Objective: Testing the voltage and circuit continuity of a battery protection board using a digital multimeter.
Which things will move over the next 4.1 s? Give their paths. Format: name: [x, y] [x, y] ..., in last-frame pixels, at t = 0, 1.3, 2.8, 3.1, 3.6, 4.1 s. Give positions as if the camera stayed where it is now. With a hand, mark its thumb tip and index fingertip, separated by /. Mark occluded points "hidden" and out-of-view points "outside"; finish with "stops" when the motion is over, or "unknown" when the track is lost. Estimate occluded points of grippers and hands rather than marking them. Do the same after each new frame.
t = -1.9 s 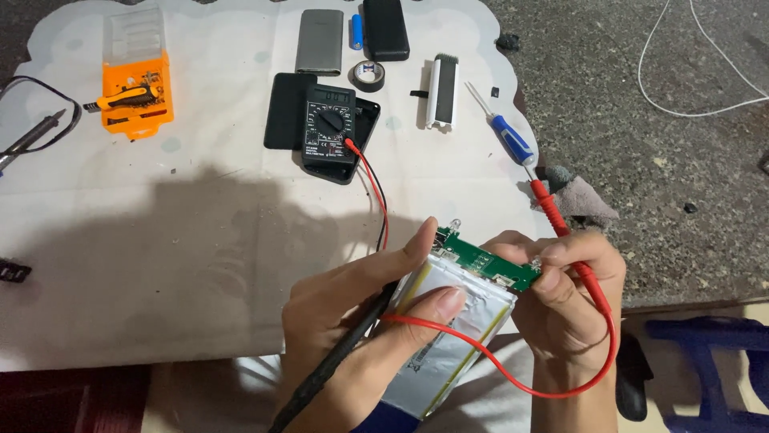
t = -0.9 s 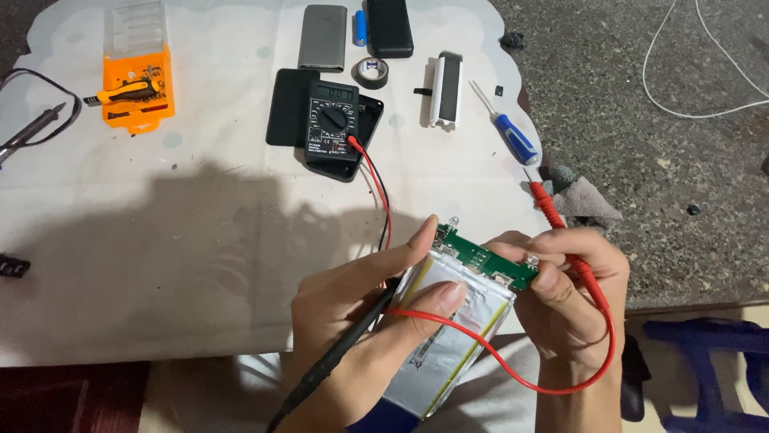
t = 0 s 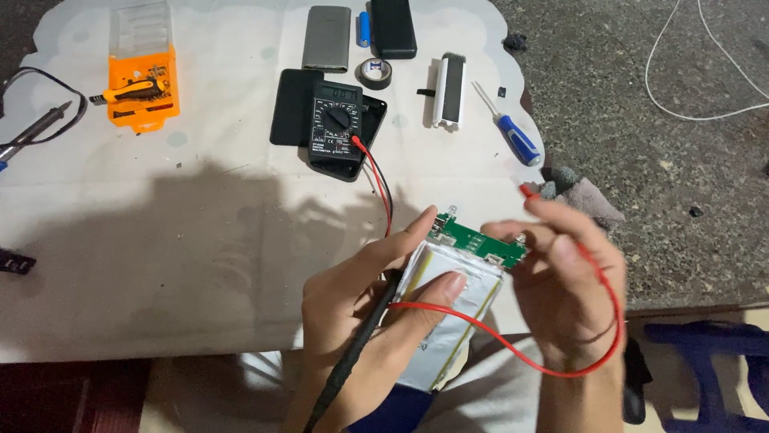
silver pouch battery with green circuit board: [452, 306] [448, 291] [462, 260] stops
red multimeter probe: [560, 226] [537, 296] [493, 319] stops
black multimeter probe: [365, 327] [376, 342] [395, 354] stops
right hand: [553, 246]/[531, 205] [489, 276]/[477, 257] [457, 295]/[477, 262] [456, 291]/[475, 260] [454, 295]/[474, 263] [460, 293]/[478, 264]

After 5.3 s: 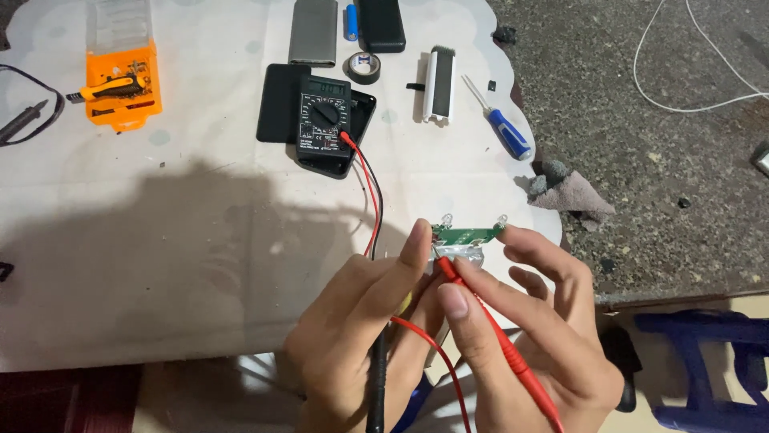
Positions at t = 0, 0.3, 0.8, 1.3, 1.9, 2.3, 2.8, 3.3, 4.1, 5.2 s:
silver pouch battery with green circuit board: [457, 261] [457, 264] [449, 267] [440, 265] [406, 277] [430, 236] [450, 209] [443, 217] stops
red multimeter probe: [487, 321] [486, 324] [480, 328] [476, 337] [521, 239] [491, 214] [493, 183] [513, 200] outside [497, 165]
black multimeter probe: [379, 358] [378, 363] [369, 367] [365, 361] [345, 305] [389, 245] [356, 216] [338, 223] [390, 199] [381, 170]
left hand: [453, 277]/[421, 232] [454, 283]/[421, 236] [446, 281]/[411, 241] [437, 270]/[402, 233] [405, 248]/[374, 202] [442, 215]/[414, 178] [386, 185]/[378, 173] [350, 230]/[355, 172] [417, 192]/[422, 174] [401, 169]/[402, 163]
right hand: [449, 292]/[472, 262] [448, 294]/[472, 264] [444, 298]/[464, 265] [439, 301]/[458, 272] [593, 231]/[492, 208] [454, 202]/[452, 190] [464, 172]/[466, 166] [488, 172]/[499, 162] outside [471, 156]/[464, 146]

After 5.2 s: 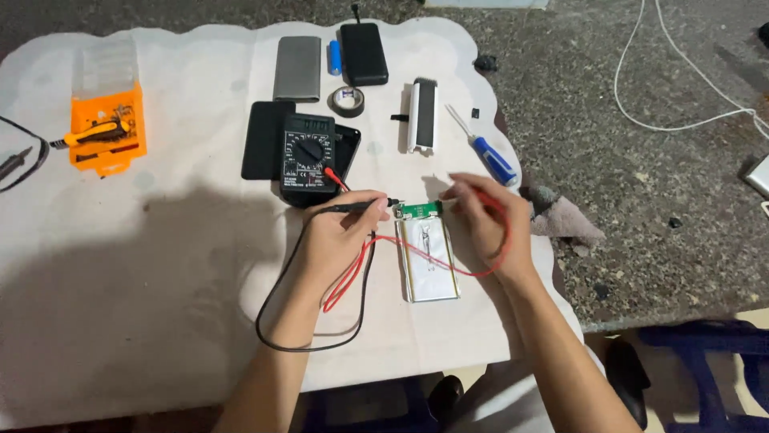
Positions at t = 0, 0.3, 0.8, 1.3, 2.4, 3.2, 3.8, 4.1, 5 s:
red multimeter probe: [481, 196] [485, 196] [479, 204] [482, 206] [480, 207] [480, 208] [478, 207] [479, 208] [465, 226]
black multimeter probe: [364, 206] [386, 201] [394, 202] [395, 201] [393, 205] [393, 206] [394, 206] [397, 210] [416, 236]
left hand: [384, 204]/[384, 198] [406, 198]/[407, 194] [413, 200]/[415, 194] [414, 200]/[417, 194] [416, 204]/[419, 197] [416, 206]/[418, 199] [418, 205]/[421, 196] [418, 206]/[423, 198] [429, 218]/[429, 219]
right hand: [454, 188]/[447, 178] [504, 164]/[461, 175] [461, 199]/[457, 197] [467, 199]/[460, 198] [458, 200]/[455, 200] [461, 200]/[456, 198] [457, 200]/[454, 199] [455, 201]/[452, 200] [439, 208]/[439, 204]

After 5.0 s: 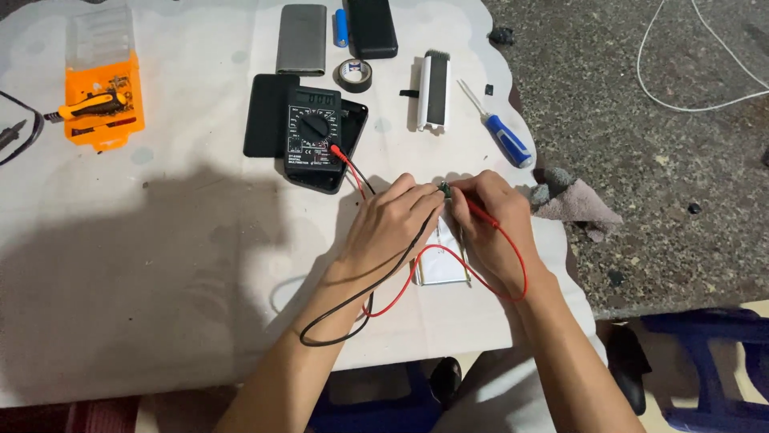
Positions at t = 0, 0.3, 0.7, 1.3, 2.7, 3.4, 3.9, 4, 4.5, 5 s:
red multimeter probe: [477, 210] [486, 204] stops
black multimeter probe: [425, 220] [402, 209] [363, 187] [372, 194] [410, 241] [400, 219] [398, 219] [394, 221] [392, 211] [387, 209]
left hand: [440, 202]/[440, 202] [428, 194]/[425, 196] [385, 179]/[376, 179] [394, 188]/[392, 186] [411, 210]/[406, 214] [411, 198]/[400, 207] [415, 198]/[398, 200] [412, 200]/[397, 204] stops

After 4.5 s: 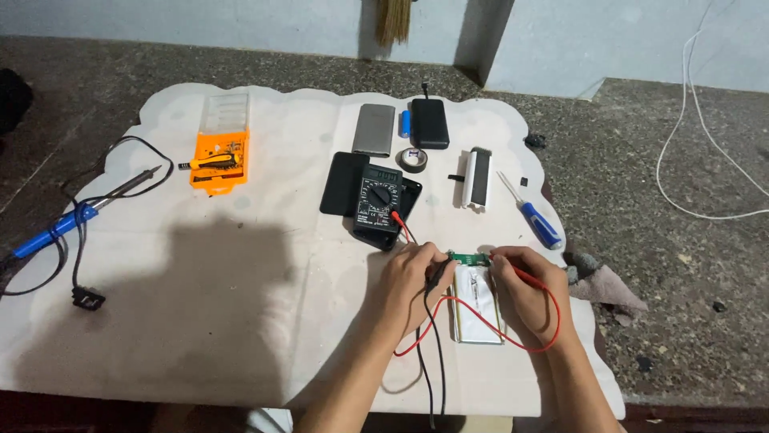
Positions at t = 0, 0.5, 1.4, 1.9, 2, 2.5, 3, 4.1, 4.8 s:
black multimeter probe: [439, 272] [432, 270] [427, 268] [428, 271] [430, 270] [426, 269] [421, 268] [420, 265] [411, 261]
left hand: [453, 265]/[444, 262] [450, 267]/[442, 262] [447, 264]/[442, 262] [447, 267]/[442, 262] [447, 267]/[443, 263] [443, 266]/[443, 257] [442, 263]/[443, 259] [437, 262]/[437, 256] [437, 255]/[435, 252]

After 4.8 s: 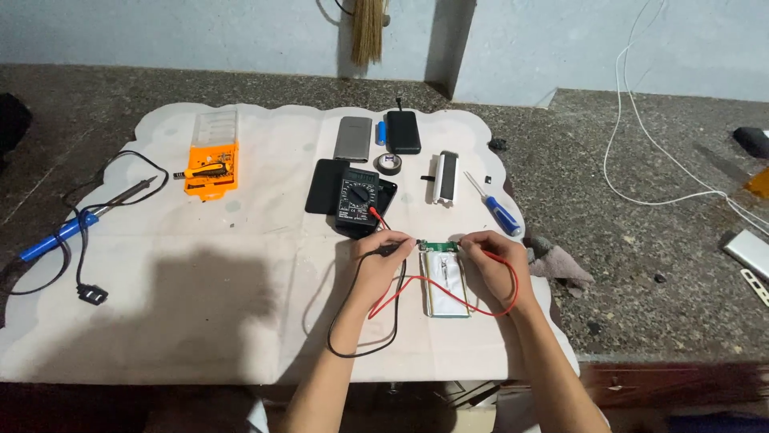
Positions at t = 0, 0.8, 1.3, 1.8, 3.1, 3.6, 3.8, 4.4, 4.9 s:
red multimeter probe: [490, 254] [492, 245] [491, 228] [472, 199] [477, 200] [475, 200] [478, 200] [477, 209] [478, 208]
black multimeter probe: [390, 249] [388, 242] [391, 243] [387, 241] [413, 196] [417, 202] [419, 203] stops
left hand: [413, 243]/[411, 240] [408, 231]/[407, 232] [411, 235]/[410, 232] [405, 226]/[406, 244] [429, 187]/[432, 195] [434, 191]/[437, 192] [437, 191]/[439, 195] [438, 194]/[439, 195] [439, 188]/[440, 187]
right hand: [464, 243]/[460, 240] [469, 231]/[460, 236] [475, 206]/[463, 213] [456, 188]/[449, 196] [477, 175]/[455, 191] [466, 180]/[452, 194] [468, 180]/[454, 196] [466, 190]/[457, 214] [468, 191]/[457, 215]

